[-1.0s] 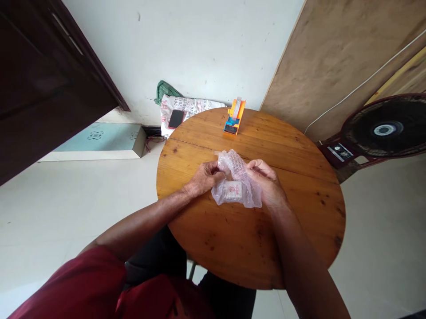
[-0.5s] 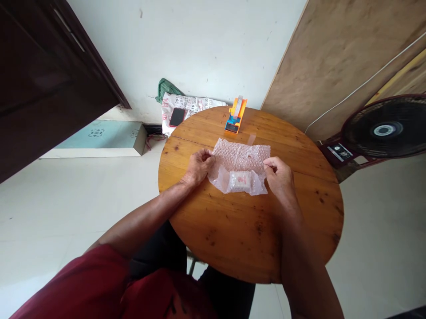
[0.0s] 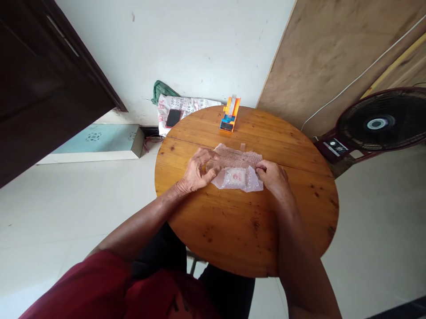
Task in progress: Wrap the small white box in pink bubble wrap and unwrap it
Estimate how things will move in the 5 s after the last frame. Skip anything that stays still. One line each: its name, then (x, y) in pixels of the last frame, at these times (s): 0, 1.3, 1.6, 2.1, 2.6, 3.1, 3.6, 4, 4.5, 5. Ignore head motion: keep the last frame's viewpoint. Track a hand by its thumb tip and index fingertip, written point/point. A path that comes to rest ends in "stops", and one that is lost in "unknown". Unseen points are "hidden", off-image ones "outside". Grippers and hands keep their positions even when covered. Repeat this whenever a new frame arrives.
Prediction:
pink bubble wrap sheet: (236, 168) (232, 170) (231, 174) (229, 174) (230, 181) (228, 177) (226, 182) (228, 181) (228, 182) (227, 177)
small white box: (236, 176) (236, 176) (236, 176) (236, 176) (236, 176) (235, 178) (235, 178) (243, 172) (243, 173) (285, 174)
left hand: (219, 168)/(220, 162) (209, 209)/(217, 215) (215, 221)/(216, 224) (228, 211)/(238, 208) (236, 220)/(241, 223) (233, 202)/(239, 201) (239, 216)/(232, 209) (236, 213)/(233, 202) (240, 220)/(244, 197) (237, 218)/(241, 195)
right hand: (260, 170)/(254, 170) (251, 175)/(249, 178) (252, 177)/(251, 179) (251, 176)/(248, 178) (247, 174)/(239, 172) (250, 183)/(237, 171) (239, 186)/(235, 177) (245, 180)/(243, 173) (246, 180)/(242, 172) (284, 180)/(284, 172)

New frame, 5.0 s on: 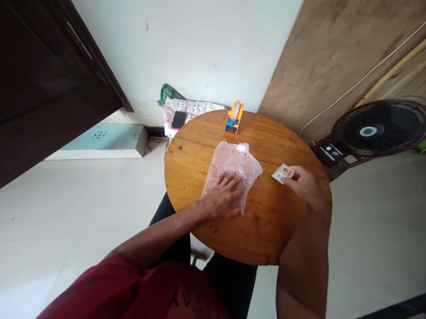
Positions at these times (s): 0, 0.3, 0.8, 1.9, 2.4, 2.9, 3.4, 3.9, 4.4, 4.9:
left hand: (240, 213)/(243, 192) (242, 213)/(245, 192) (240, 211)/(246, 191) (226, 180)/(228, 162) (228, 175)/(227, 160) (235, 179)/(231, 163) (230, 175)/(232, 164) (234, 179)/(230, 167) (230, 172)/(229, 160) (226, 166)/(229, 156)
right hand: (282, 179)/(282, 172) (285, 165)/(286, 154) (242, 175)/(239, 165) (248, 190)/(248, 169) (248, 172)/(247, 170) (251, 164)/(253, 161) (252, 166)/(249, 161) (249, 167)/(248, 159) (248, 167)/(249, 159) (249, 168)/(249, 154)

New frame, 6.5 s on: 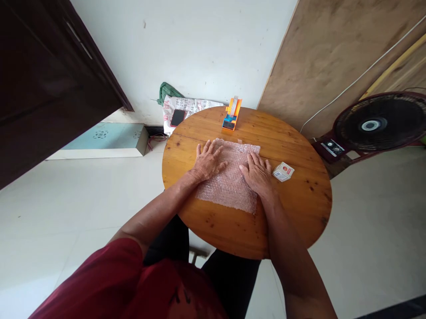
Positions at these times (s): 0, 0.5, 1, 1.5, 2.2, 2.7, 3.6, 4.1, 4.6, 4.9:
pink bubble wrap sheet: (230, 175) (230, 172) (231, 168) (228, 170) stops
small white box: (284, 172) (284, 172) (284, 172) (284, 172) (284, 172) (284, 172) (230, 154) (233, 156) (235, 162) (234, 162)
left hand: (226, 162)/(222, 148) (233, 177)/(233, 160) (231, 173)/(231, 158) (230, 174)/(230, 159) unknown
right hand: (243, 165)/(248, 155) (242, 166)/(248, 155) (244, 186)/(244, 166) (245, 185)/(246, 164) (243, 182)/(240, 169) (254, 175)/(251, 175) (225, 161)/(228, 145) (227, 153)/(230, 150) (233, 172)/(236, 152) (236, 169)/(235, 158)

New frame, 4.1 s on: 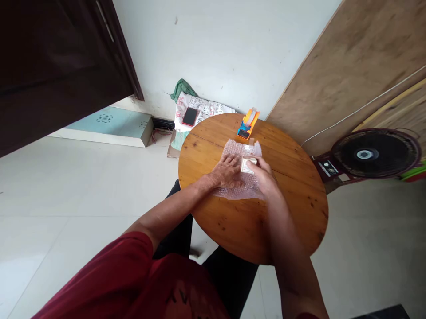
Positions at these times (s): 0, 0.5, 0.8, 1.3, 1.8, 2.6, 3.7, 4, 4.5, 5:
small white box: (249, 165) (247, 171) (246, 170) (243, 172) (242, 172) (242, 172) (242, 172) (242, 172) (242, 172) (243, 181)
left hand: (241, 185)/(243, 165) (231, 173)/(236, 162) (230, 172)/(236, 165) (230, 171)/(237, 164) (230, 171)/(236, 163) (230, 170)/(237, 164) (230, 195)/(235, 184) (226, 198)/(231, 192) (233, 192)/(235, 193) (235, 187)/(235, 190)
right hand: (245, 162)/(245, 159) (244, 179)/(249, 161) (247, 177)/(247, 166) (246, 180)/(245, 163) (245, 179)/(244, 163) (245, 179)/(243, 164) (246, 180)/(245, 162) (244, 180)/(244, 161) (243, 178)/(242, 167) (244, 185)/(243, 183)

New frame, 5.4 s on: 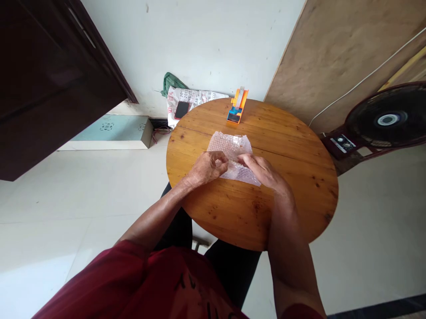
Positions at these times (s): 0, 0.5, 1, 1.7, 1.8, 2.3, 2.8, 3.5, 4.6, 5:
small white box: (234, 167) (234, 167) (234, 167) (234, 167) (234, 167) hidden hidden (225, 166) (230, 168) (229, 168)
left hand: (226, 165)/(226, 166) (227, 162)/(228, 164) (228, 163)/(228, 165) (229, 163)/(228, 165) (229, 163)/(228, 164) (229, 162)/(228, 164) (231, 162)/(229, 165) (206, 164)/(203, 167) (220, 161)/(211, 148) (221, 163)/(217, 164)
right hand: (243, 157)/(237, 165) (242, 167)/(243, 172) (242, 165)/(243, 171) (240, 163)/(239, 163) (237, 164)/(237, 161) (234, 166)/(232, 164) (234, 165)/(231, 166) stops

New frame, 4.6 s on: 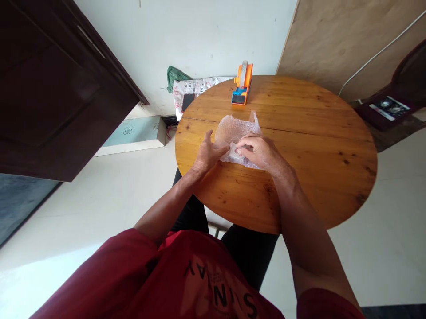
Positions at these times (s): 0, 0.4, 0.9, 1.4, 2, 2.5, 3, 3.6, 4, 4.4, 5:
pink bubble wrap sheet: (238, 141) (238, 141) (241, 141) (243, 142) (247, 142) (252, 144) (253, 144) (248, 147) (248, 145) (244, 143) (240, 142)
left hand: (227, 147)/(217, 136) (227, 149)/(223, 150) (231, 146)/(228, 147) (232, 144)/(230, 144) (235, 152)/(241, 153) (242, 154)/(242, 155) (242, 154)/(245, 154) (243, 160)/(244, 161) (244, 158)/(245, 158) (245, 157)/(245, 158) (241, 161)/(245, 158)
right hand: (239, 150)/(235, 152) (239, 150)/(235, 153) (239, 150)/(236, 153) (240, 150)/(236, 153) (245, 152)/(242, 149) (255, 150)/(248, 145) (259, 149)/(261, 146) (259, 159)/(261, 160) (256, 157)/(262, 163) (251, 153)/(254, 152) (244, 163)/(251, 145)

